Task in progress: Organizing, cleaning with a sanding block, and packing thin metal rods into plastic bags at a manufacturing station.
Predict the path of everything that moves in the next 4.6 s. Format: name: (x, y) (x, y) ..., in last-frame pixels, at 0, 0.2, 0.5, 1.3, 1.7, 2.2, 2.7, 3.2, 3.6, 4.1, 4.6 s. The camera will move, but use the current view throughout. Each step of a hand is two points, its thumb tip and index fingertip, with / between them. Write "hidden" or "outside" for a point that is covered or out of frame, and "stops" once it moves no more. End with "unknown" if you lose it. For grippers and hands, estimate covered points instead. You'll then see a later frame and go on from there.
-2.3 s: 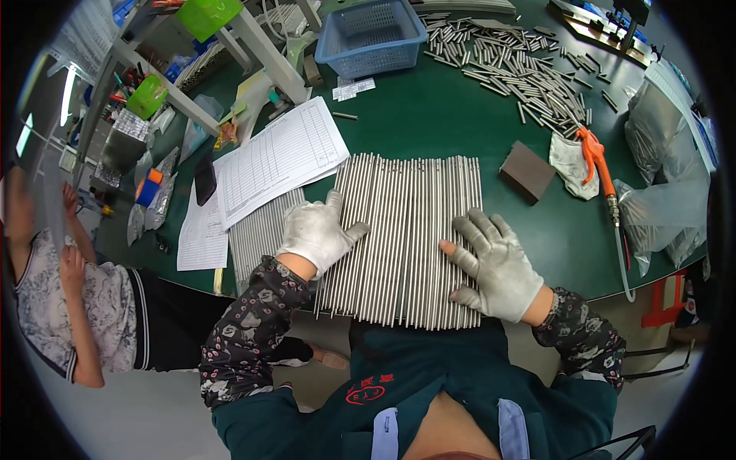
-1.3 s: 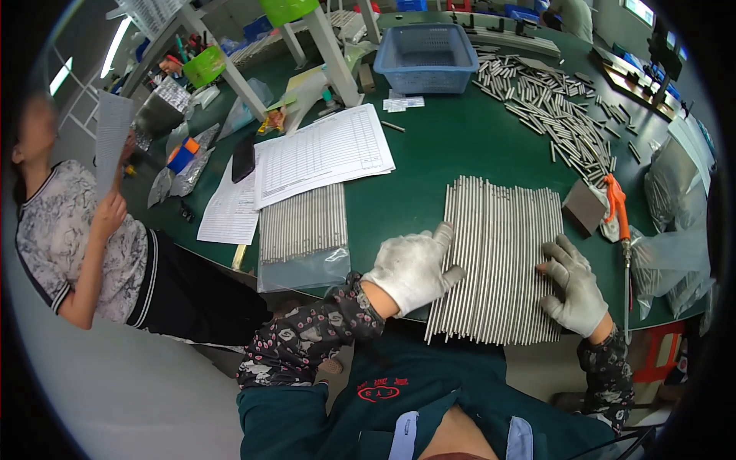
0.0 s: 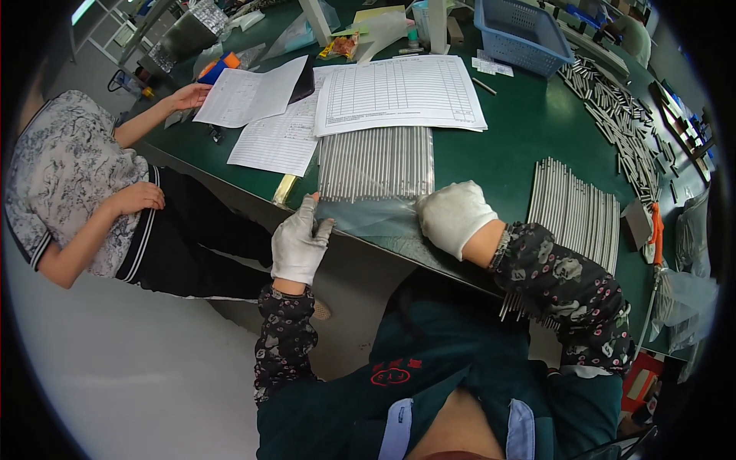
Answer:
clear plastic bag of rods: (376, 175) (384, 174) (424, 201) (454, 206) (442, 212) (457, 203) (459, 192) (459, 185) (455, 183) (449, 182) (453, 173)
left hand: (335, 224)/(311, 194) (355, 240)/(324, 202) (422, 280)/(393, 245) (447, 269)/(436, 272) (400, 261)/(405, 272) (416, 228)/(417, 221) (440, 204)/(447, 207) (444, 190)/(448, 219) (440, 189)/(446, 218) (437, 195)/(439, 221) (435, 201)/(433, 223)
right hand: (430, 221)/(437, 216) (443, 216)/(450, 211) (496, 244)/(506, 239) (453, 281)/(450, 251) (469, 226)/(474, 193) (479, 217)/(493, 199) (467, 209)/(477, 207) (463, 232)/(462, 223) (461, 233)/(463, 206) (481, 244)/(466, 235) (459, 244)/(447, 225)

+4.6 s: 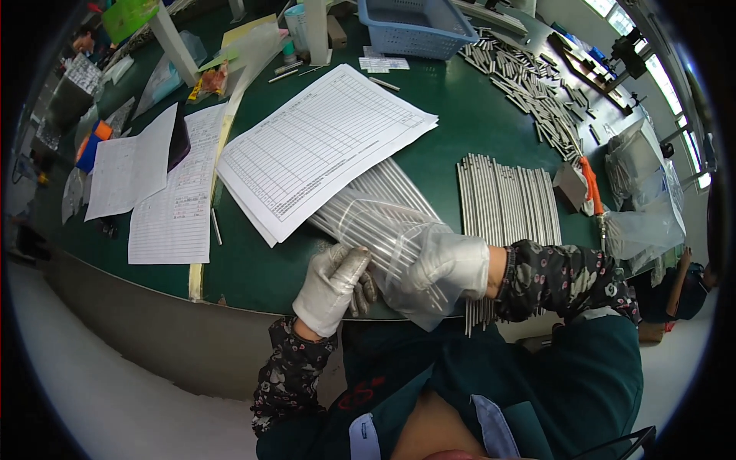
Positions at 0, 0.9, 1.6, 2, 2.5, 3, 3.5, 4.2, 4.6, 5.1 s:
clear plastic bag of rods: (379, 224) (454, 255) (454, 255) (454, 255) (454, 255) (454, 255) (454, 255) (454, 255) (426, 249) (389, 230)
bundle of long metal rods: (393, 239) (479, 325) (519, 198) (516, 214) (560, 244) (548, 228) (544, 227) (542, 236) hidden hidden
left hand: (363, 249)/(367, 268) (501, 334)/(543, 331) (539, 183)/(533, 149) (531, 201)/(524, 165) (563, 261)/(545, 224) (509, 293)/(525, 259) (492, 325)/(517, 279) (425, 315)/(408, 267) (392, 288)/(391, 284) (390, 313)/(398, 302)
right hand: (406, 290)/(384, 269) (520, 378)/(500, 356) (557, 257)/(527, 273) (527, 277)/(490, 274) (548, 314)/(543, 299) (542, 267)/(544, 253) (542, 275)/(566, 247) (563, 256)/(574, 237) (461, 348)/(447, 327) (404, 294)/(405, 269)

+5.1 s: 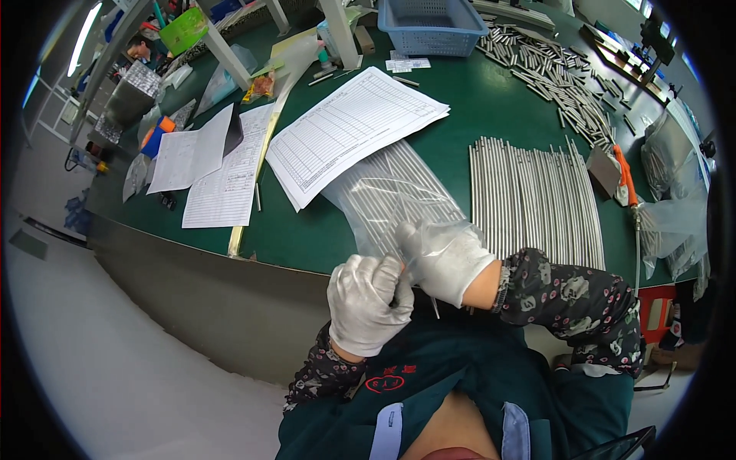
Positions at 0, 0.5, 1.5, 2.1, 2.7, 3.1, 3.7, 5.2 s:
clear plastic bag of rods: (393, 198) (388, 195) (395, 203) (379, 190) (381, 189) (381, 189) (381, 189) (390, 195)
stack of printed paper forms: (348, 127) (348, 127) (342, 121) (240, 92) (490, 70) hidden hidden hidden
left hand: (392, 278)/(395, 263) (416, 284)/(422, 259) (295, 165)/(292, 163) (205, 190)/(187, 173) (251, 155)/(244, 126) (337, 130)/(331, 88) (275, 162)/(265, 138) (394, 289)/(376, 270)
right hand: (413, 267)/(414, 242) (394, 236)/(401, 215) (411, 228)/(407, 208) (424, 280)/(412, 252) (583, 146)/(540, 126) (692, 143)/(683, 130) unknown

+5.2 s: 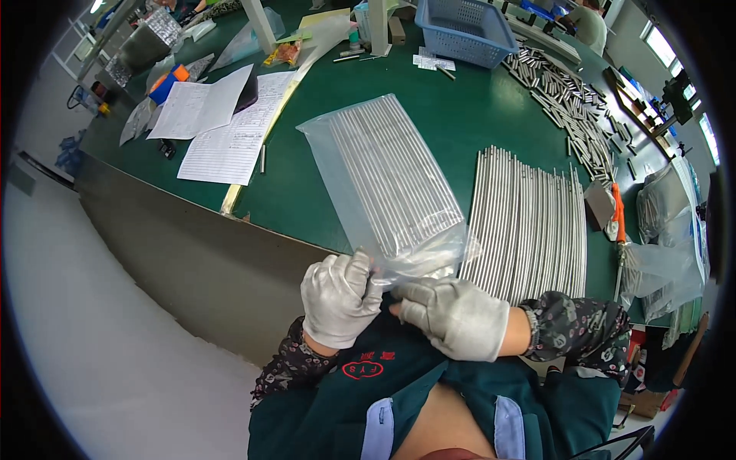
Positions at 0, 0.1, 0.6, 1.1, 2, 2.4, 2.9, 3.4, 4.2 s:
clear plastic bag of rods: (389, 184) (386, 183) (384, 187) (385, 192) (381, 203) stops
left hand: (380, 274)/(367, 252) (377, 266)/(374, 253) (359, 283)/(343, 246) (338, 210)/(339, 170) (333, 258)/(345, 247) (369, 293)/(356, 273) (329, 250)/(345, 238) (340, 260)/(358, 253) (347, 257)/(343, 257)
right hand: (423, 322)/(401, 304) (414, 298)/(396, 270) (386, 276)/(366, 235) (370, 266)/(361, 218) (470, 312)/(471, 294) (410, 317)/(394, 281) (372, 324)/(362, 271) (364, 331)/(352, 273) (372, 329)/(362, 280)

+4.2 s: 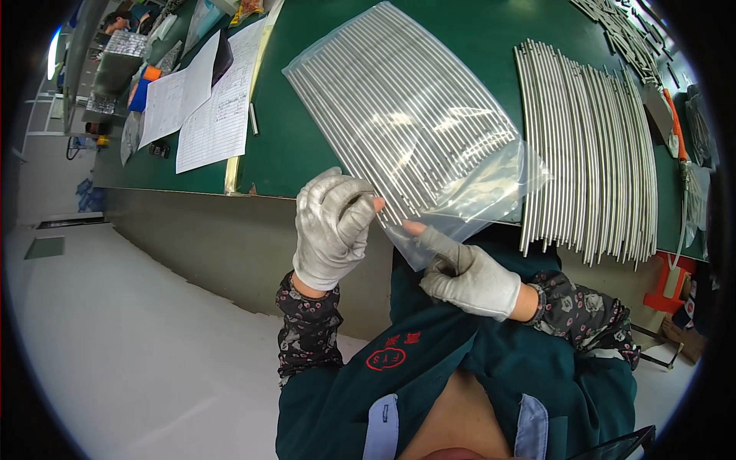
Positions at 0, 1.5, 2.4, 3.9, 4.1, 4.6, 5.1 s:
left hand: (379, 205)/(373, 208) (362, 206)/(398, 190) (367, 208)/(398, 186) (430, 230)/(417, 172) (432, 228)/(421, 170) (433, 228)/(424, 168) (439, 223)/(428, 161)
right hand: (424, 286)/(404, 227) (431, 285)/(417, 220) (436, 274)/(428, 206) (432, 263)/(430, 198) (436, 263)/(436, 194) (439, 255)/(439, 187) (438, 259)/(445, 187)

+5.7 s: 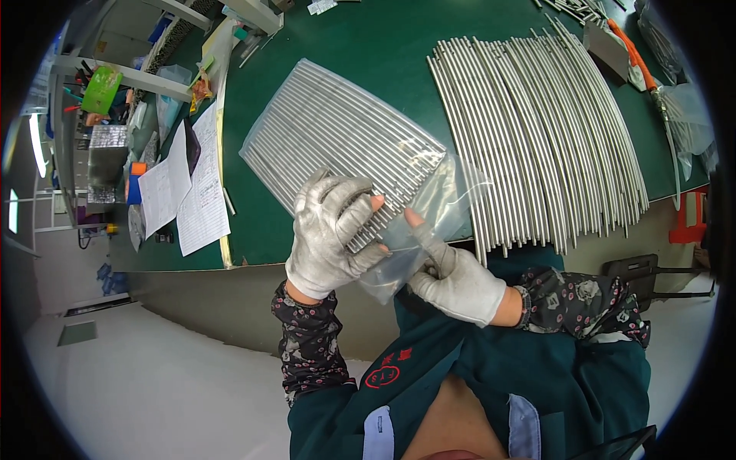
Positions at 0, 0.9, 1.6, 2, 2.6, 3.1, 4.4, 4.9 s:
left hand: (399, 253)/(377, 202) (401, 249)/(387, 192) (400, 246)/(387, 190) (401, 243)/(388, 189) (403, 239)/(395, 181) (408, 237)/(396, 178) (402, 280)/(400, 240) (388, 217)/(391, 169)
right hand: (416, 280)/(410, 213) (410, 274)/(409, 204) (407, 270)/(408, 202) (407, 270)/(413, 202) (406, 270)/(410, 195) (405, 268)/(411, 191) (403, 266)/(406, 198) (408, 273)/(409, 205)

